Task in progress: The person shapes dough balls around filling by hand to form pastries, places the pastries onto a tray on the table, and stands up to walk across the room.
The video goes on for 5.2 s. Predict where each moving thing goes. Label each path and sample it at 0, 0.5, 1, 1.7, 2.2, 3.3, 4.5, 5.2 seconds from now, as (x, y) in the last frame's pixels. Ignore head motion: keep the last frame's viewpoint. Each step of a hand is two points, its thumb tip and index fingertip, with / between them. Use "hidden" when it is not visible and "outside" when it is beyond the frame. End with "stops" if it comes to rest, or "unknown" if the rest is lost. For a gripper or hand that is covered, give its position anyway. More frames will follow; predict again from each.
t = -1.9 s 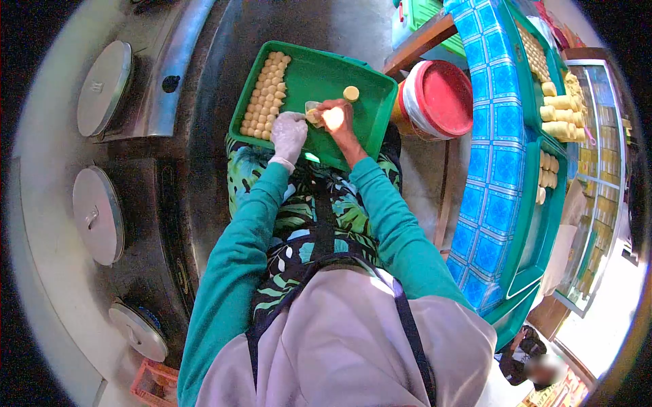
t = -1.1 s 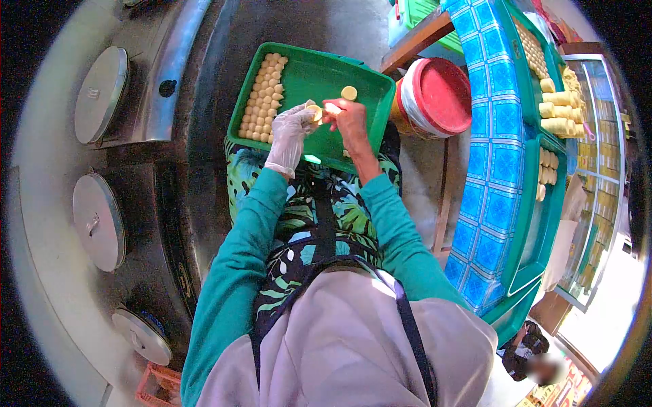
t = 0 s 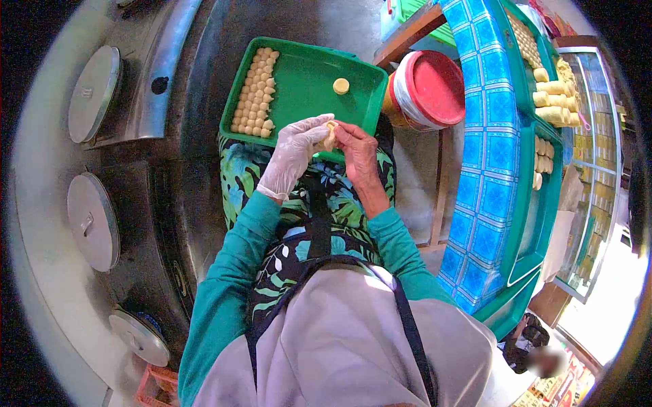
round filled pastry: (328, 136) (328, 151) (324, 152) (326, 142) (328, 148) (334, 146) (331, 144) (320, 132)
left hand: (324, 126)/(330, 118) (332, 146)/(325, 122) (325, 137)/(330, 129) (323, 129)/(329, 128) (327, 139)/(333, 138) (337, 143)/(340, 136) (327, 136)/(330, 130) (313, 128)/(319, 118)
right hand: (337, 129)/(333, 122) (342, 149)/(340, 138) (339, 146)/(331, 137) (350, 129)/(328, 124) (337, 148)/(335, 134) (341, 156)/(344, 139) (345, 144)/(344, 140) (349, 141)/(345, 139)

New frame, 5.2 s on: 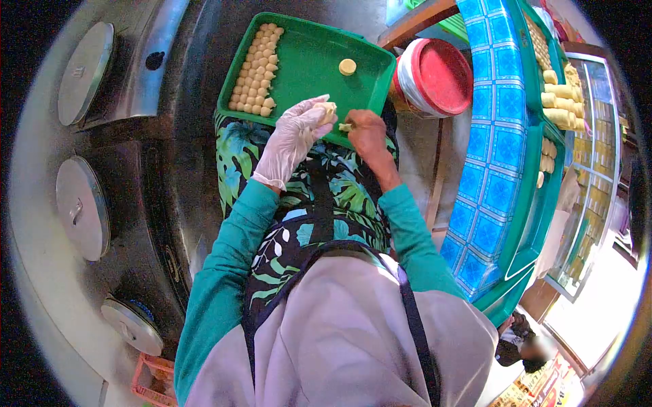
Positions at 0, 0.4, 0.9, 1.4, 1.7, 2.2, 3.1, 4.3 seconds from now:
round filled pastry: (327, 112) (331, 113) (335, 117) (350, 108) (350, 112) (350, 112) (348, 109) (355, 105)
left hand: (320, 107)/(326, 98) (334, 115)/(334, 100) (338, 120)/(337, 100) (334, 98)/(345, 89) (334, 103)/(348, 93) (333, 99)/(348, 92) (335, 95)/(346, 90) (342, 98)/(350, 86)
right hand: (354, 124)/(350, 122) (342, 120)/(343, 111) (345, 123)/(347, 112) (385, 104)/(380, 68) (343, 129)/(376, 95) (342, 128)/(372, 96) (339, 121)/(370, 87) (357, 113)/(382, 93)

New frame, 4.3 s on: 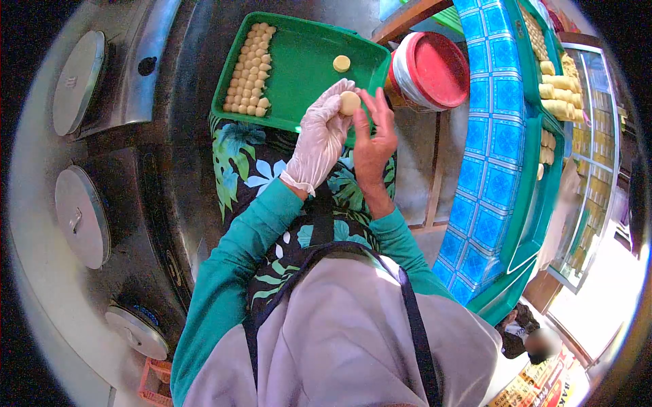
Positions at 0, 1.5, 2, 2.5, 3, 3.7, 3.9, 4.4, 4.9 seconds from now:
round filled pastry: (349, 103) (544, 172) stops
pale dough wrapper piece: hidden hidden hidden hidden (258, 110) (273, 89) (271, 56) (270, 112) (283, 79)
left hand: (336, 96)/(345, 83) (227, 106)/(255, 94) (203, 119)/(225, 105) (202, 120)/(221, 104) (201, 120)/(220, 105) (205, 119)/(222, 105) (205, 119)/(223, 105) (204, 116)/(225, 101) (233, 105)/(250, 99)
right hand: (352, 111)/(377, 89) (557, 184)/(563, 175) (333, 125)/(335, 119) (264, 57)/(270, 59) (259, 102)/(266, 101) (276, 79)/(274, 75) (274, 50)/(274, 45) (273, 104)/(272, 102) (297, 82)/(290, 78)

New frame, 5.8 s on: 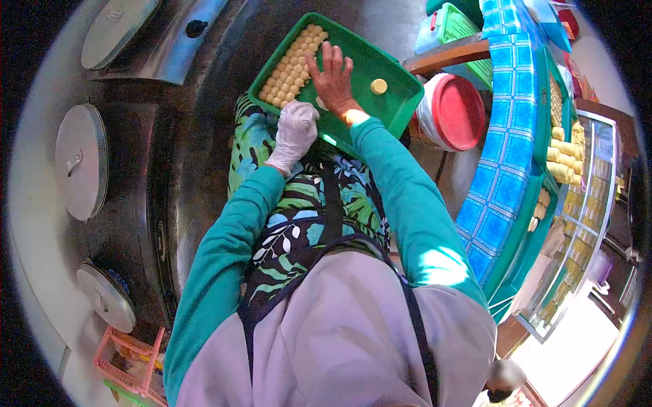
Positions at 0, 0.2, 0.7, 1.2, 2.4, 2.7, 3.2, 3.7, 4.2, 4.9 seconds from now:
yellow filling disc: (379, 86) (379, 86) (379, 86) (379, 86) (379, 86) (379, 86) (377, 85) (354, 92) (329, 100) (326, 100)
left hand: (311, 119)/(315, 116) (312, 119)/(314, 118) (312, 120)/(314, 120) (328, 118)/(325, 90) (303, 113)/(304, 105) (305, 112)/(305, 105) (329, 128)/(323, 106) (306, 104)/(303, 104) (322, 103)/(313, 102) (315, 102)/(312, 99)
right hand: (322, 71)/(309, 52) (327, 67)/(317, 46) (312, 73)/(297, 54) (344, 106)/(328, 89) (332, 107)/(318, 90) (326, 111)/(310, 98) (373, 88)/(380, 70) (352, 89)/(358, 68) (333, 104)/(336, 91) (320, 103)/(322, 96)

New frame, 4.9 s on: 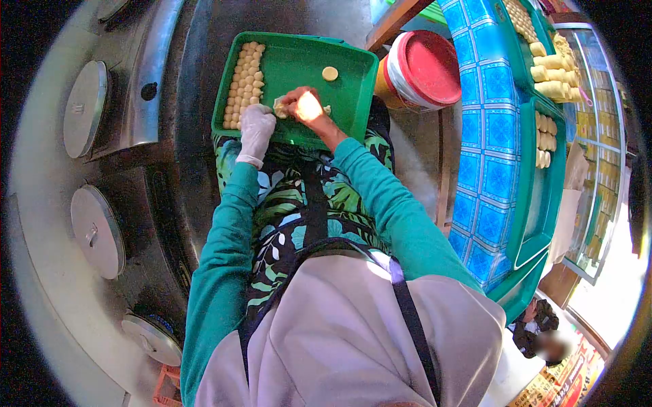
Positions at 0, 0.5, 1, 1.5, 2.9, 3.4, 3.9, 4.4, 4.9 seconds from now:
pale dough wrapper piece: (281, 108) (287, 107) (298, 107) (301, 112) (367, 124) (394, 140) (380, 135) (401, 139) (367, 123)
left hand: (270, 113)/(269, 111) (285, 99)/(290, 99) (300, 102)/(304, 96) (307, 110)/(313, 96) (388, 137)/(391, 136) (417, 150)/(422, 147) (397, 134)/(402, 133) (410, 142)/(418, 140) (370, 112)/(377, 117)
right hand: (280, 111)/(280, 103) (287, 102)/(289, 99) (300, 97)/(294, 101) (311, 105)/(311, 105) (355, 112)/(356, 109) (393, 128)/(383, 119) (382, 117)/(370, 114) (387, 132)/(386, 121) (365, 119)/(359, 110)

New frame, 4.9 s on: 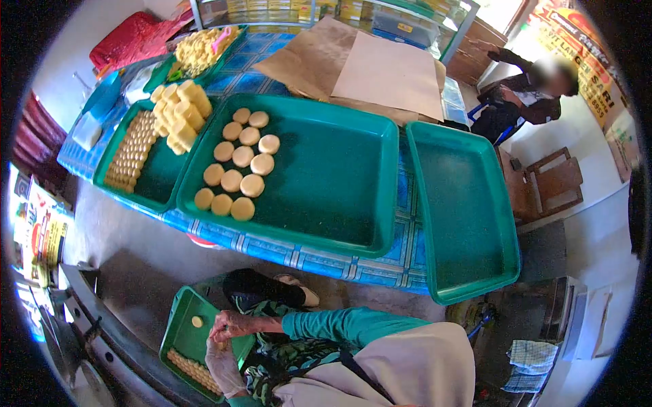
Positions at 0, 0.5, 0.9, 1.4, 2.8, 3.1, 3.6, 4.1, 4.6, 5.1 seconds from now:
pale dough wrapper piece: (221, 339) (217, 367) (207, 368) (208, 373) (209, 368) (209, 367) (204, 363) (205, 368) (199, 370) (194, 363)
left hand: (210, 340)/(217, 331) (219, 369)/(210, 360) (210, 380)/(204, 371) (203, 374)/(202, 368) (206, 362)/(205, 358) (202, 370)/(201, 363) (200, 368)/(199, 359) (203, 366)/(203, 357) (188, 372)/(190, 356) (188, 372)/(183, 357)
right hand: (217, 340)/(213, 337) (217, 368)/(214, 363) (209, 367)/(208, 365) (205, 369)/(202, 367) (204, 362)/(204, 358) (189, 343)/(190, 344) (209, 366)/(201, 360) (206, 370)/(200, 368) (208, 376)/(197, 366) (184, 357)/(171, 338)

